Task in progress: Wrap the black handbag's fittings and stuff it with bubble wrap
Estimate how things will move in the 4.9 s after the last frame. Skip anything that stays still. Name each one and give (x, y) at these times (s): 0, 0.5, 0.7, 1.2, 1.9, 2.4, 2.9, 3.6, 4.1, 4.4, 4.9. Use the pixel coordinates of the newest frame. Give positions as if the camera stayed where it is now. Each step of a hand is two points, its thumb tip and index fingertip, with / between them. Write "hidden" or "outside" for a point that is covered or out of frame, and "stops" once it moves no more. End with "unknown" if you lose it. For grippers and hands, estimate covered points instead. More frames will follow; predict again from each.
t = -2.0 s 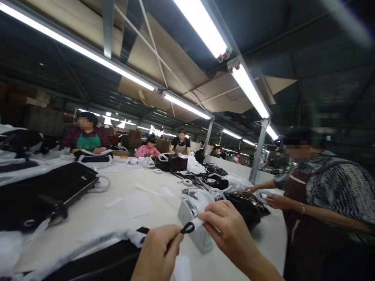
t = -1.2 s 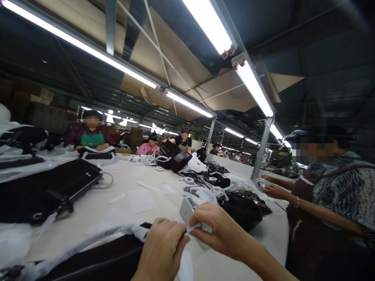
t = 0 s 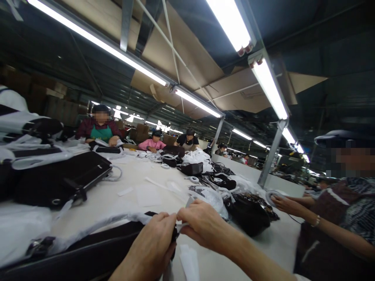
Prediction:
black handbag with white-wrapped handles: (97, 256) (104, 249) (105, 248) (97, 252) outside (89, 264) (102, 252) (107, 258) (110, 267) (125, 246) outside
small white wrapping strip: (180, 228) (185, 224) (187, 222) (177, 224) (183, 264) (167, 266) outside hidden hidden hidden hidden
left hand: (168, 242)/(178, 225) (172, 234)/(178, 237) (171, 236)/(177, 238) (166, 226)/(167, 236) outside/(170, 269) (149, 265)/(162, 256) outside outside unknown
right hand: (183, 229)/(181, 225) (180, 227)/(171, 214) (188, 231)/(179, 218) (182, 242)/(175, 216) outside (167, 273)/outside outside outside outside (88, 242)/(85, 240) (138, 205)/(139, 217)

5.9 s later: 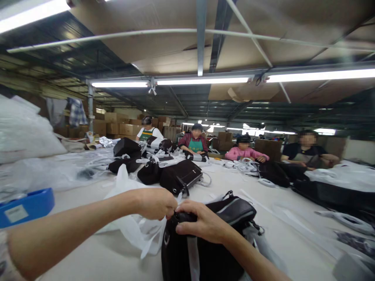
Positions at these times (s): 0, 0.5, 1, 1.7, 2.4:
black handbag with white-wrapped handles: (206, 242) (213, 242) (214, 242) (213, 249) (214, 249)
small white wrapping strip: (178, 203) (175, 205) (181, 202) (177, 209) (174, 217)
left hand: (165, 214)/(165, 222) (165, 211)/(161, 217) (167, 216)/(170, 219) (170, 215)/(169, 220) (168, 222)/(166, 223)
right hand: (176, 232)/(172, 221) (177, 228)/(175, 223) (176, 227)/(174, 221) (179, 221)/(177, 209) (172, 226)/(173, 215)

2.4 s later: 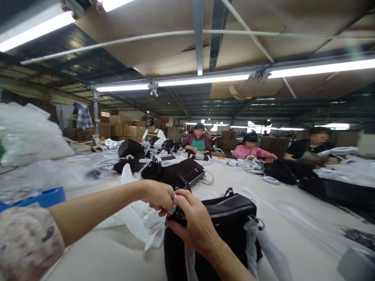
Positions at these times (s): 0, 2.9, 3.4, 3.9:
small white wrapping strip: (173, 209) hidden hidden (178, 199)
right hand: (171, 218)/(172, 208) outside outside (293, 261)/outside

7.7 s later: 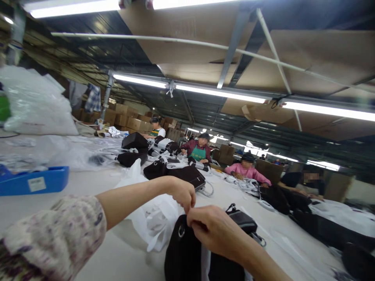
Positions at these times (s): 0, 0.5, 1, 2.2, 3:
black handbag with white-wrapped handles: (208, 250) (209, 248) (207, 246) (208, 247) (220, 256)
small white wrapping strip: hidden hidden hidden (188, 221) (186, 237)
left hand: (188, 217)/(187, 213) (190, 218)/(187, 213) (190, 217)/(190, 217) (189, 229)/(186, 227) (193, 237)/(180, 243)
right hand: (197, 226)/(190, 233) (193, 237)/(191, 235) (202, 217)/(197, 226) (203, 222)/(197, 217) (228, 268)/(221, 235)

